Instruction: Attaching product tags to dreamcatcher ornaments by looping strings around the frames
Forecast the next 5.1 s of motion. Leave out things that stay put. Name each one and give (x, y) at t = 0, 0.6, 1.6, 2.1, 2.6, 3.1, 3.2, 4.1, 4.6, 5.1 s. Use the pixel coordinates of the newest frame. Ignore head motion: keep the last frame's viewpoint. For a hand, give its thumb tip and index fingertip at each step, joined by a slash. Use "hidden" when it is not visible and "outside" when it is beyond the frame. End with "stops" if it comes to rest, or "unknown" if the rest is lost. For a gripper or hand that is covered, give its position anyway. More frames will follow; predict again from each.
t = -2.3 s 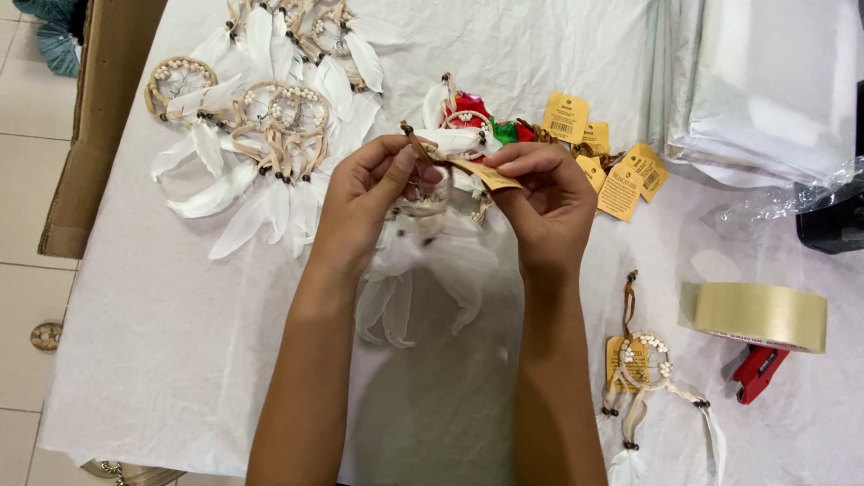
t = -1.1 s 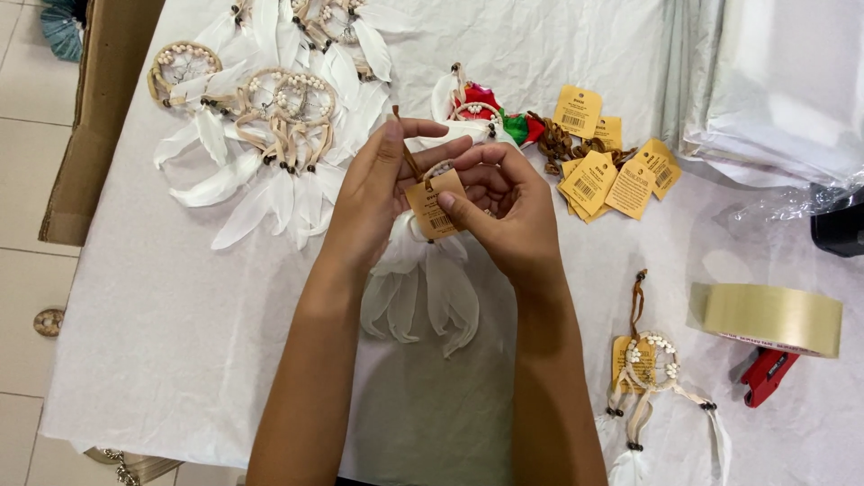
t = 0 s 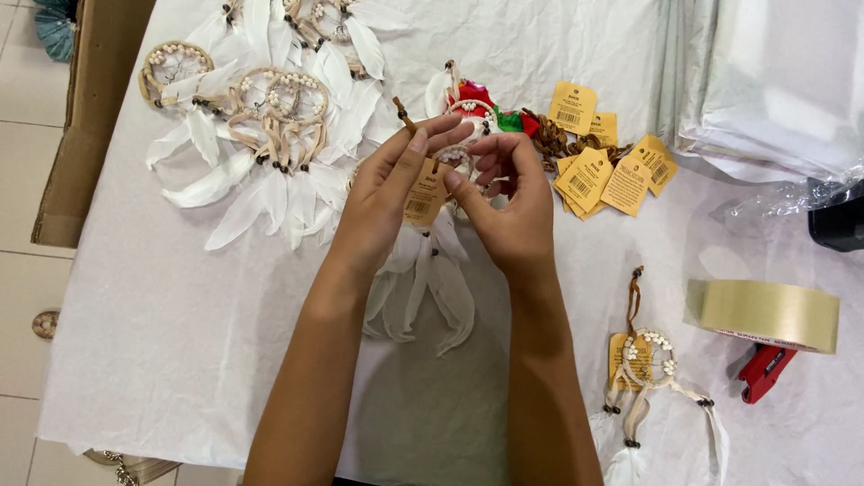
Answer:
white feather dreamcatcher with brown cord: (435, 229) (429, 236) (440, 230) (422, 242) (425, 240) (434, 250) (434, 250) (465, 207) (552, 211) (695, 393)
yellow paper product tag: (425, 193) hidden (463, 164) (420, 178) (416, 179) (444, 217) (447, 213) (471, 174) (567, 155) (691, 359)
left hand: (423, 134)/(459, 111) (430, 135)/(462, 99) (419, 141)/(451, 112) (366, 125)/(410, 101) (367, 113)/(413, 99) (458, 163)/(475, 139) (477, 174)/(500, 130) (468, 195)/(463, 134) (423, 151)/(439, 149) (422, 158)/(436, 160)
right hand: (442, 174)/(473, 149) (421, 185)/(434, 153) (484, 155)/(489, 140) (431, 189)/(443, 177) (433, 188)/(445, 185) (469, 151)/(475, 154) (458, 155)/(477, 154) (490, 152)/(501, 139) (588, 156)/(598, 130) (725, 363)/(709, 316)

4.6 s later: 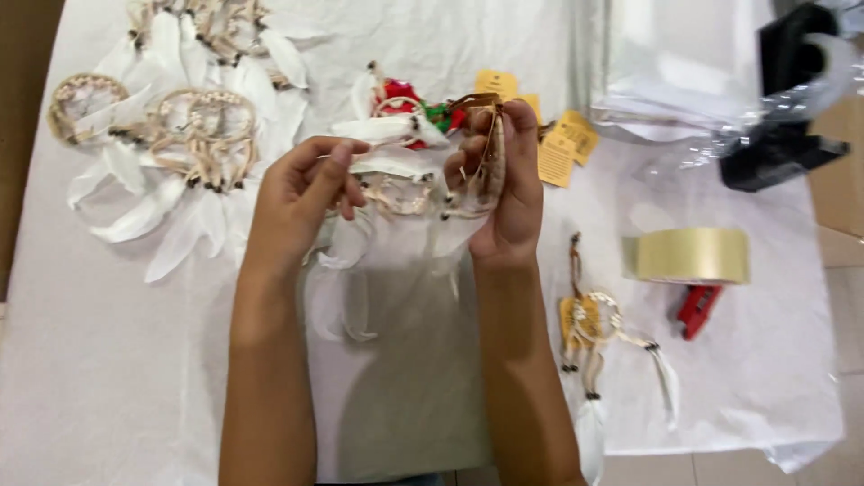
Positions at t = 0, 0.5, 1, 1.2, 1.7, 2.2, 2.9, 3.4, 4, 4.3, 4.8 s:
white feather dreamcatcher with brown cord: (478, 189) (620, 329) (759, 477) (655, 405) (608, 349) stops
yellow paper product tag: (483, 135) (615, 300) (762, 463) (651, 379) (595, 321) stops
yellow paper product tag: (576, 136) (576, 136) (576, 136) (576, 136) (576, 136) (576, 136) (567, 137) (558, 147) (407, 187) (397, 192) (478, 206)
left hand: (346, 149)/(365, 146) (345, 155)/(362, 156) (345, 162)/(362, 160) (346, 162)/(363, 160) (343, 163)/(357, 158) (344, 157)/(333, 149) (313, 134)/(306, 141) (318, 135)/(311, 140) (393, 163)/(390, 154) (385, 162)/(383, 173) (354, 149)/(351, 145)
right hand: (503, 134)/(508, 108) (647, 302)/(628, 263) (795, 463)/(783, 435) (687, 388)/(663, 349) (651, 328)/(654, 308) (501, 160)/(502, 148) (499, 160)/(526, 148) (582, 146)/(585, 131) (428, 187)/(436, 167) (421, 195)/(428, 180) (500, 174)/(486, 174)

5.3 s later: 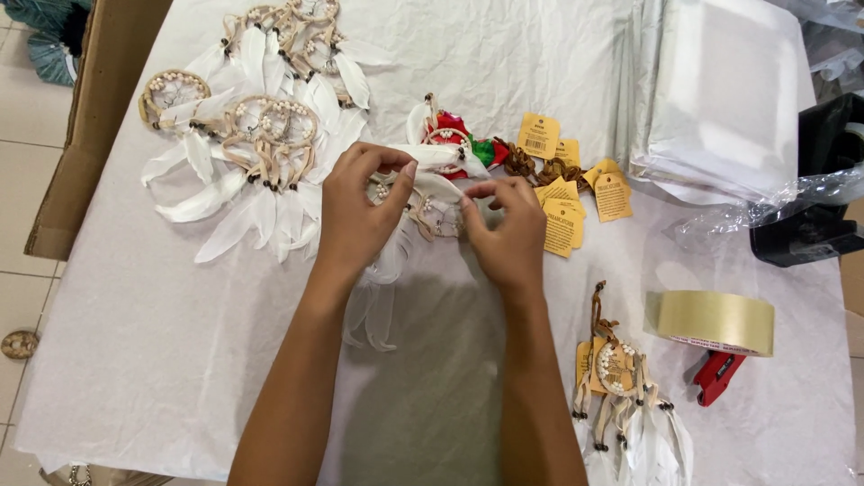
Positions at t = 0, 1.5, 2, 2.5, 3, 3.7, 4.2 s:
white feather dreamcatcher: (437, 209) (439, 234) (452, 222) (488, 204) (493, 213) (522, 201) (489, 210)
left hand: (415, 166)/(411, 165) (404, 160)/(403, 159) (425, 181)/(424, 168) (442, 202)/(443, 203) (436, 243)/(439, 175) (442, 246)/(452, 274) (423, 195)/(429, 157)
right hand: (462, 207)/(466, 199) (449, 210)/(467, 195) (463, 195)/(482, 187) (518, 172)/(531, 176) (519, 179)/(533, 175) (581, 167)/(588, 171) (526, 177)/(533, 171)

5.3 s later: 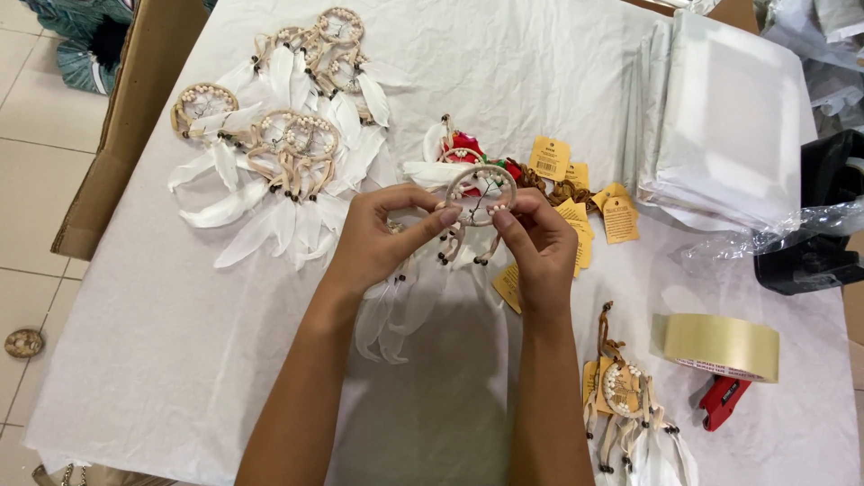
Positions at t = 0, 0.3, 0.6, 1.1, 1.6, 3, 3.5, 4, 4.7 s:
white feather dreamcatcher: (475, 219) (472, 223) (469, 227) (470, 233) (466, 237) (452, 242) (450, 242) (417, 243) (429, 253)
left hand: (461, 218)/(455, 215) (459, 218)/(455, 198) (455, 216)/(448, 208) (456, 224)/(451, 217) (458, 217)/(451, 207) (450, 214)/(445, 205) (447, 217)/(445, 206) (416, 187)/(417, 186) (434, 207)/(433, 199)
right hand: (497, 212)/(495, 212) (496, 209)/(496, 213) (488, 209)/(488, 203) (488, 203)/(488, 203) (483, 200)/(479, 203) (468, 210)/(468, 214) (474, 211)/(476, 218) (572, 220)/(584, 215) (536, 239)/(514, 214)

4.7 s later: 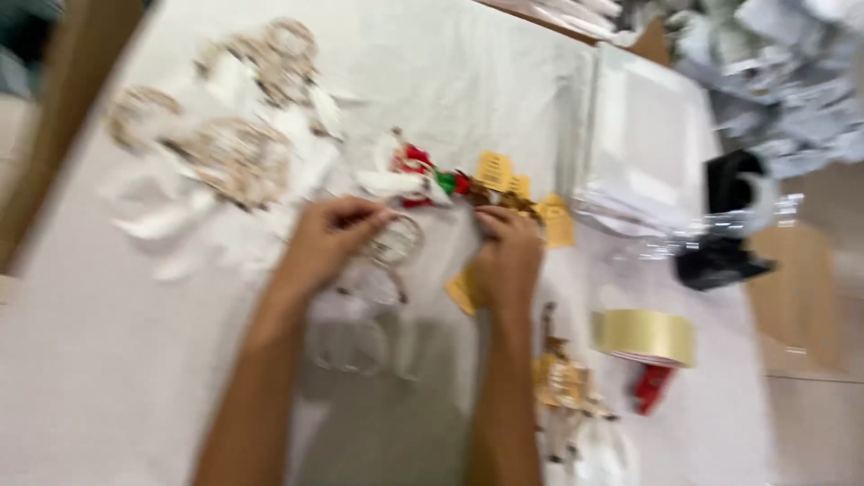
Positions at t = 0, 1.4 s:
white feather dreamcatcher: (389, 262) (408, 259)
brown cord loop: (483, 216) (429, 250)
left hand: (389, 217)/(388, 210) (410, 216)/(417, 195)
right hand: (493, 240)/(471, 218) (422, 229)/(438, 180)

